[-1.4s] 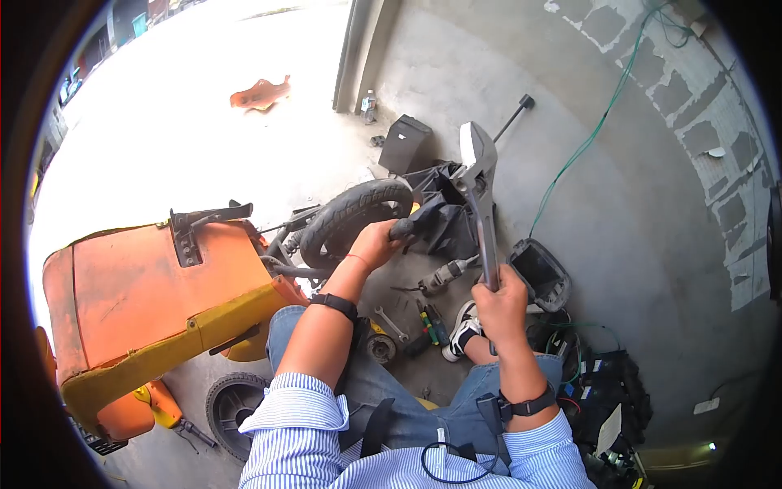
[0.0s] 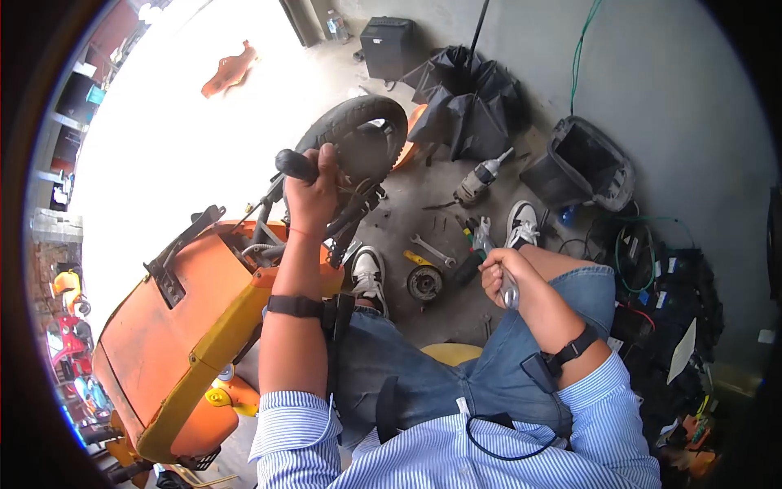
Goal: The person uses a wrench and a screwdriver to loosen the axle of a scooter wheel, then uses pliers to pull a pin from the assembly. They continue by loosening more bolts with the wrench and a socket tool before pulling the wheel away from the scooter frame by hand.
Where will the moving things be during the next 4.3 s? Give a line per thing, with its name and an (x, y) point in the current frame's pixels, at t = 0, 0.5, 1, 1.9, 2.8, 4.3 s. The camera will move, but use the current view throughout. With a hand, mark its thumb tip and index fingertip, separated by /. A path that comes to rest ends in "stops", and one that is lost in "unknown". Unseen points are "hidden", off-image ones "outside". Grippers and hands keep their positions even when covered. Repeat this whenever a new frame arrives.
large silver adjustable wrench: (494, 259) (445, 259) (453, 256) (410, 235) (412, 238) (454, 276)
black-handled screwdriver: (302, 169) (305, 154) (290, 140) (302, 145) (308, 141) (345, 165)
left hand: (328, 146)/(335, 168) (322, 124)/(333, 149) (305, 123)/(314, 149) (324, 128)/(332, 148) (331, 126)/(335, 149) (368, 143)/(370, 166)
right hand: (482, 264)/(489, 265) (437, 268)/(435, 273) (444, 263)/(439, 275) (418, 260)/(427, 244) (430, 266)/(433, 242) (462, 307)/(460, 303)

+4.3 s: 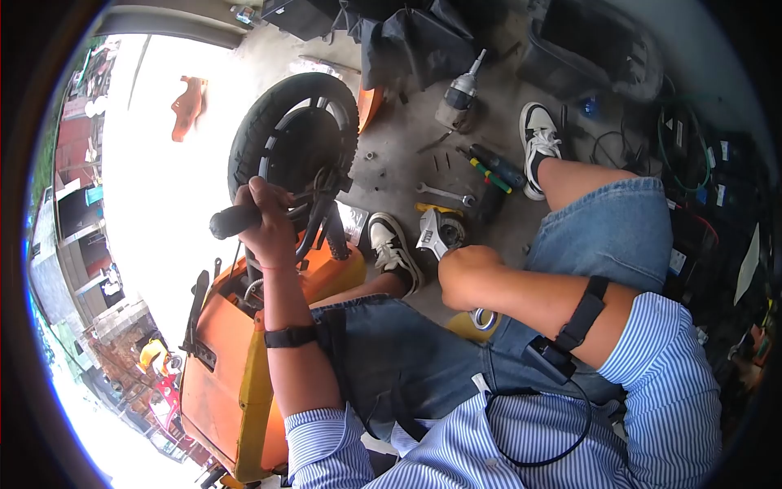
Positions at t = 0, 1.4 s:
black-handled screwdriver: (244, 218) (256, 268)
left hand: (253, 179)/(274, 195) (265, 227)/(284, 233)

